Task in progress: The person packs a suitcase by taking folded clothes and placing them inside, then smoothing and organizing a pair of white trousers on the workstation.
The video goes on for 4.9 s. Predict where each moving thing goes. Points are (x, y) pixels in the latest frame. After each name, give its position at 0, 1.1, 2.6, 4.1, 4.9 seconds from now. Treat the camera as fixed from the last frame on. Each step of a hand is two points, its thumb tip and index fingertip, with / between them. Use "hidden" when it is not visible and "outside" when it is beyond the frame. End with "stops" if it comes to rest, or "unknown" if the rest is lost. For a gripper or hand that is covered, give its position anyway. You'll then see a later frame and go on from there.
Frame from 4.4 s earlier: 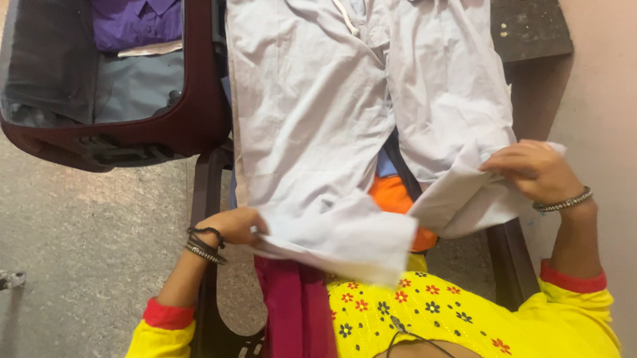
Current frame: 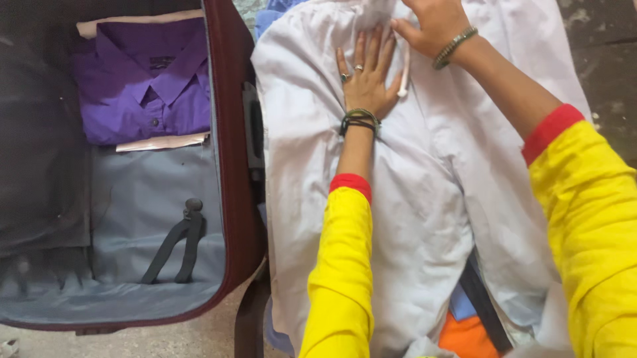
white trousers: (438, 184) (443, 176) (466, 195) stops
left hand: (402, 71)/(391, 33) outside/(377, 336) outside outside outside

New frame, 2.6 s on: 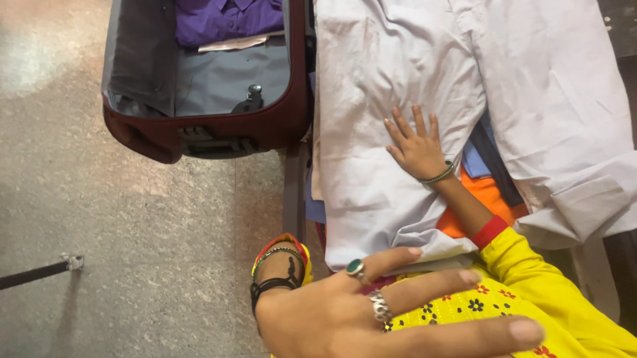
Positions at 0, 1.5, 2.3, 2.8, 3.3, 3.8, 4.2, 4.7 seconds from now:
left hand: (450, 354)/(493, 343) (400, 323)/(431, 302) (408, 353)/(475, 324) outside/(477, 328) (414, 293)/(447, 208) (349, 138)/(323, 107) (321, 129)/(321, 105) (338, 173)/(331, 153)
right hand: (388, 149)/(387, 121) (390, 146)/(391, 118) (387, 147)/(387, 120) (387, 147)/(387, 120) (390, 157)/(388, 127) (397, 250)/(377, 212) (403, 246)/(395, 239) (423, 259)/(409, 240)

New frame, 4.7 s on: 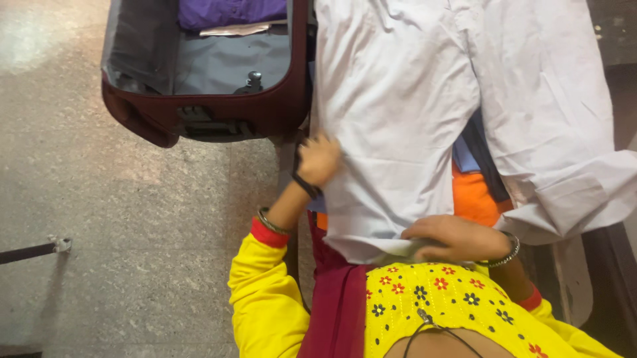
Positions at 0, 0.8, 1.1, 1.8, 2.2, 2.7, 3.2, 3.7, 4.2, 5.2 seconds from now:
white trousers: (458, 99) (460, 97) (471, 96) (466, 100) (472, 103) (464, 103) (454, 88) (453, 85) (460, 83) (458, 88)
left hand: (336, 166)/(331, 146) (378, 153)/(381, 140) (356, 123)/(353, 113) (379, 190)/(389, 148) (388, 217)/(408, 198) (372, 248)/(386, 230) (353, 49)/(332, 21) (351, 105)/(333, 88) (342, 163)/(334, 151) (340, 166)/(332, 154)
right hand: (417, 254)/(404, 235) (448, 169)/(437, 159) (437, 157)/(432, 138) (455, 146)/(451, 126) (453, 198)/(458, 159) (486, 232)/(470, 223) (441, 42)/(467, 13) (432, 95)/(449, 67) (362, 15)/(381, 6) (372, 64)/(377, 45)

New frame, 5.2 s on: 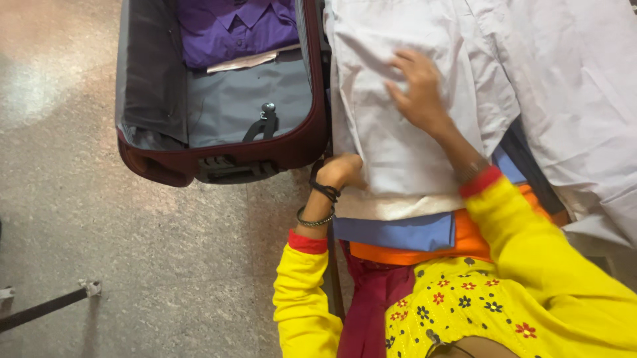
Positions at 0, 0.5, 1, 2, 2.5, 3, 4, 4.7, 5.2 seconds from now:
white trousers: (483, 99) (492, 104) (495, 115) (528, 117) (473, 104) (470, 109) (543, 127) (484, 120) (490, 112)
left hand: (364, 189)/(354, 176) (362, 161)/(347, 163) (357, 194)/(334, 159) (457, 248)/(440, 222) (574, 234)/(535, 194) (568, 219)/(568, 190) outside (600, 252)/(619, 248) (632, 229)/outside
right hand: (388, 86)/(391, 65) (467, 154)/(478, 143) (482, 171)/(487, 158) outside (627, 218)/(635, 206) (602, 200)/(581, 200) outside outside outside

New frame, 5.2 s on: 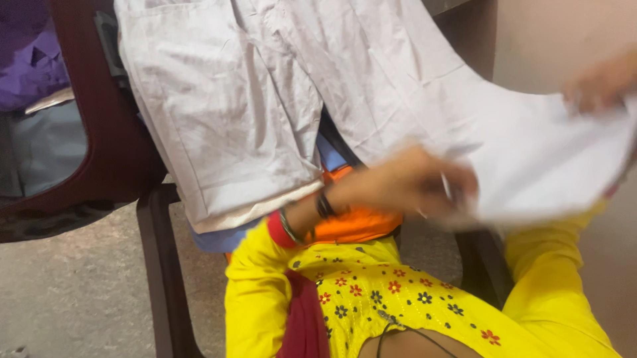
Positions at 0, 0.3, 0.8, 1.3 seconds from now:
white trousers: (323, 94) (315, 75) (299, 87) (299, 88)
left hand: (439, 188)/(451, 174) (308, 12)/(303, 10) (388, 58)/(378, 31) (340, 48)/(329, 24)
right hand: (570, 112)/(563, 114) (502, 8)/(495, 8) (460, 31)/(470, 2) (439, 8)/outside

